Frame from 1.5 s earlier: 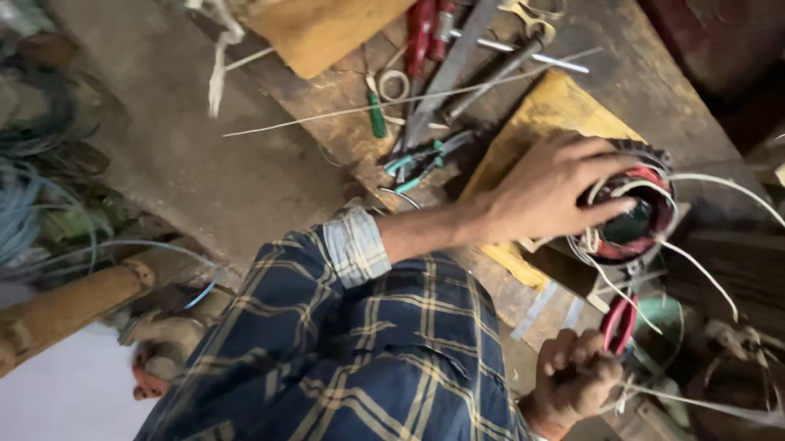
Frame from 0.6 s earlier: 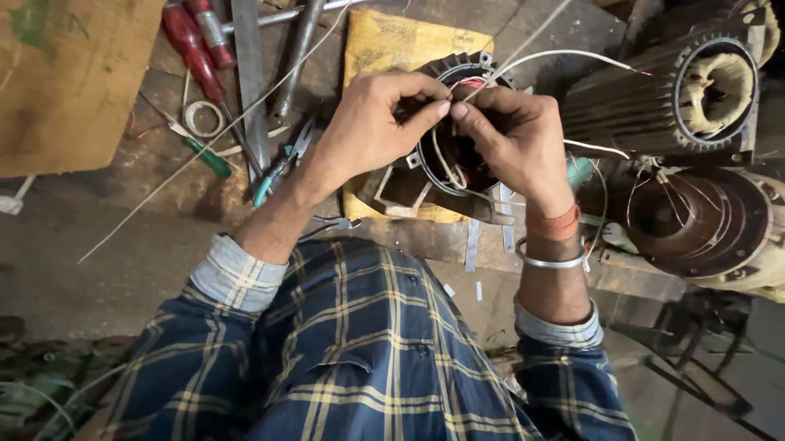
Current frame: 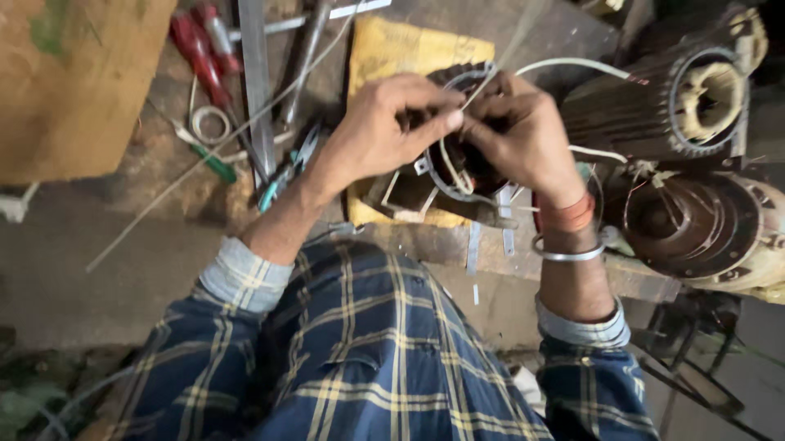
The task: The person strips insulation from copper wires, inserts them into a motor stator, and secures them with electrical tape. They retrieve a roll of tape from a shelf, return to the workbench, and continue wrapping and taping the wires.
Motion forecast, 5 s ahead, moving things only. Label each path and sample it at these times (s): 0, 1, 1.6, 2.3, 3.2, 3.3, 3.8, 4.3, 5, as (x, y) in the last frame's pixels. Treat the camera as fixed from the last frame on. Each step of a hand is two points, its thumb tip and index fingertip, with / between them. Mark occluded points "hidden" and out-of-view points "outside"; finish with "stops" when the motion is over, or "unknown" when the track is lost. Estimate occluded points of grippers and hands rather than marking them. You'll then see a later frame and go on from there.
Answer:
long white insulation sleeve: (497, 67) (496, 33) (518, 188) (531, 276) (518, 281) (517, 269) (527, 236) (502, 223) (499, 216)
flat steel knife blade: (507, 227) (507, 227) (507, 227) (507, 227) (507, 227) (507, 227) (507, 227) (491, 234) (506, 249)
left hand: (456, 120)/(458, 99) outside (482, 318)/(486, 307) (523, 306)/(511, 312) (578, 263)/(575, 267) (584, 245)/(582, 251) (517, 249)/(510, 247) (483, 244)/(473, 252) (478, 237)/(462, 248)
right hand: (458, 126)/(467, 116) (443, 115)/(454, 109) (584, 328)/(582, 324) (492, 306)/(481, 299) (462, 313)/(453, 313) (456, 311)/(448, 310) (497, 281)/(500, 276) (483, 258)/(490, 258) (489, 265)/(494, 249)

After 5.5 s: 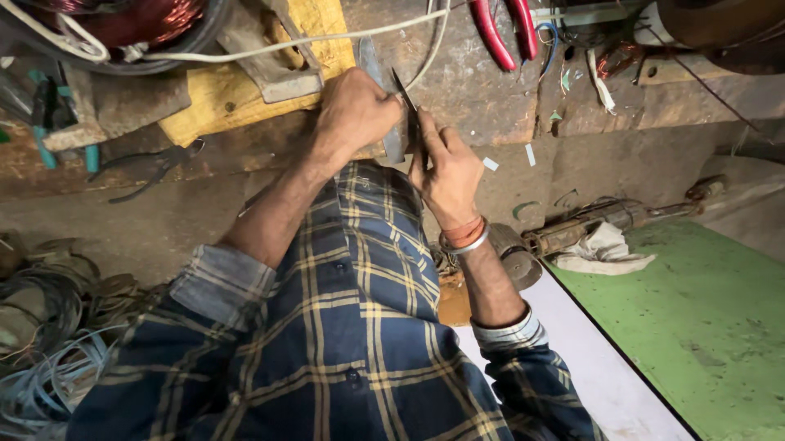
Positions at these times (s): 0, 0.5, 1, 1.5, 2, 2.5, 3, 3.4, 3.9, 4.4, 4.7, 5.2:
long white insulation sleeve: (434, 49) (440, 49) (390, 82) (332, 121) (264, 165) (343, 197) (352, 171) outside hidden hidden hidden hidden
short white sleeve piece: hidden hidden hidden (356, 148) outside outside hidden hidden hidden hidden hidden hidden
flat steel knife blade: (406, 98) (407, 104) (404, 105) (399, 102) (396, 113) stops
left hand: (410, 89)/(387, 107) (413, 84)/(388, 107) (418, 136)/(406, 137) (350, 167)/(372, 156) outside/(4, 21) outside unknown
right hand: (419, 143)/(420, 102) (427, 155)/(423, 103) (420, 148)/(420, 92) (421, 114)/(437, 87) (256, 220)/(254, 202) (354, 142)/(335, 120) (326, 212)/(322, 199) (397, 106)/(391, 78) unknown

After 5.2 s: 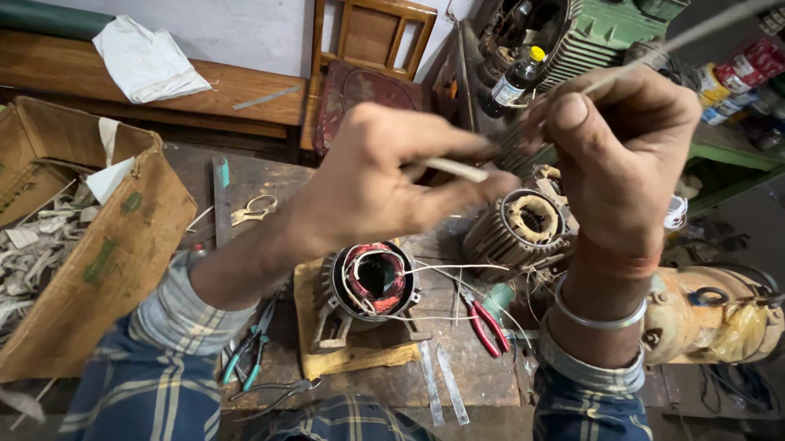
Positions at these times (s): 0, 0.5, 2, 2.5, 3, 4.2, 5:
long white insulation sleeve: (675, 44) (546, 59) hidden (419, 161) (432, 159) (376, 169) (557, 243)
short white sleeve piece: (451, 168) (395, 188) (362, 267) (344, 266) (343, 276) (288, 267) hidden
left hand: (490, 188)/(486, 153) (421, 190)/(413, 167) (369, 248)/(367, 242) (351, 259)/(346, 256) (351, 266)/(347, 260) (303, 266)/(324, 246) (452, 92)/(467, 102)
right hand: (570, 109)/(562, 108) (464, 141)/(462, 153) (379, 225)/(380, 231) (372, 232)/(372, 236) (372, 241)/(374, 247) (358, 286)/(363, 272) (500, 315)/(483, 305)

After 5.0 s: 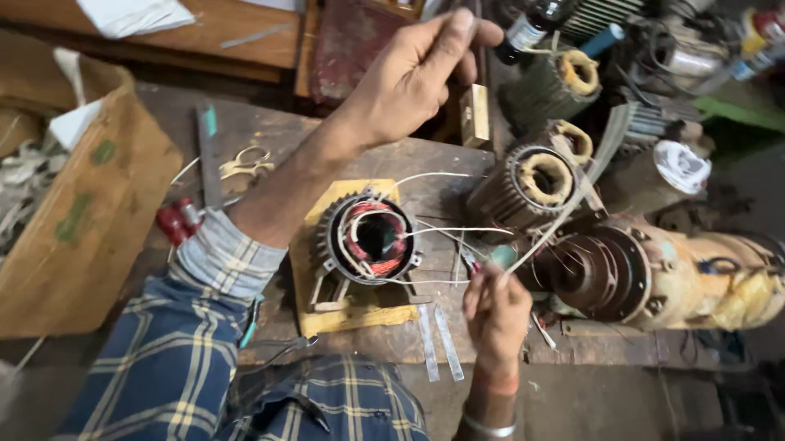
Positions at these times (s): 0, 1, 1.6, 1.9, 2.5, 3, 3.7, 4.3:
long white insulation sleeve: (570, 208) (784, 149) (618, 85) (628, 140) (574, 156) (522, 168) (467, 180) (454, 205)
left hand: (470, 21)/(487, 37) (644, 204)/(600, 208) (441, 242)/(424, 185) (413, 199)/(422, 132) (398, 212)/(397, 206) (343, 219)/(360, 184) (278, 209)/(318, 180) (346, 238)/(346, 227)
right hand: (502, 281)/(486, 270) (736, 179)/(714, 150) (474, 179)/(473, 165) (459, 178)/(457, 173) (437, 197)/(440, 197) (393, 201)/(397, 198) (349, 236)/(351, 226) (360, 230)/(363, 225)

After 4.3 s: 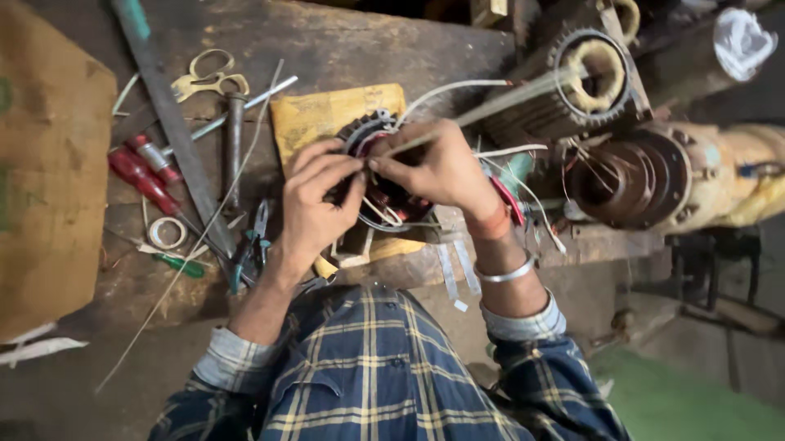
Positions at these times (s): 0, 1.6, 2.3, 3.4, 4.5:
long white insulation sleeve: (478, 114) hidden (472, 98) hidden hidden
roll of black electrical tape: (167, 233) (167, 233) (168, 227) (478, 333) (455, 354)
left hand: (359, 174)/(358, 162) (276, 188)/(241, 179) (191, 235)/(176, 234) (482, 370)/(480, 309) (438, 357)/(434, 345)
right hand: (378, 166)/(380, 158) (425, 273)/(416, 251) (405, 305)/(400, 298) (491, 363)/(472, 335) (484, 339)/(468, 320)

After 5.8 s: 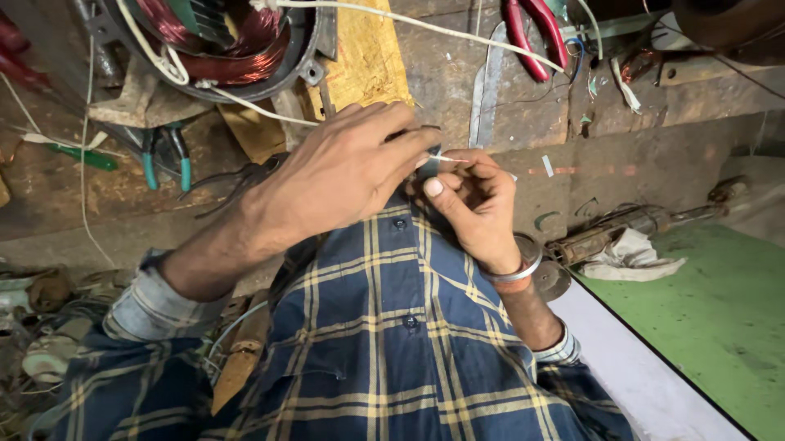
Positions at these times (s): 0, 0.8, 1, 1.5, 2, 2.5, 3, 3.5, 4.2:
roll of black electrical tape: (428, 172) (424, 172) (427, 174) (435, 195) (428, 170) (446, 152) (461, 139) (558, 158) (507, 153)
white-sleeved lead wire: (307, 123) (312, 115) (312, 111) (307, 120) (280, 118) (299, 109) (321, 89) (282, 107) (290, 121)
left hand: (416, 167)/(433, 134) (402, 173)/(422, 151) (409, 167)/(422, 150) (416, 184)/(460, 154) (451, 126)/(438, 74) (457, 140)/(451, 130) (457, 96)/(447, 98) (437, 127)/(433, 118) (413, 170)/(417, 153)
right hand: (434, 186)/(438, 163) (439, 179)/(444, 135) (450, 173)/(448, 159) (454, 159)/(455, 153) (449, 164)/(451, 153) (480, 119)/(475, 123) (472, 98)/(461, 97) (631, 158)/(568, 116) (528, 142)/(501, 120)

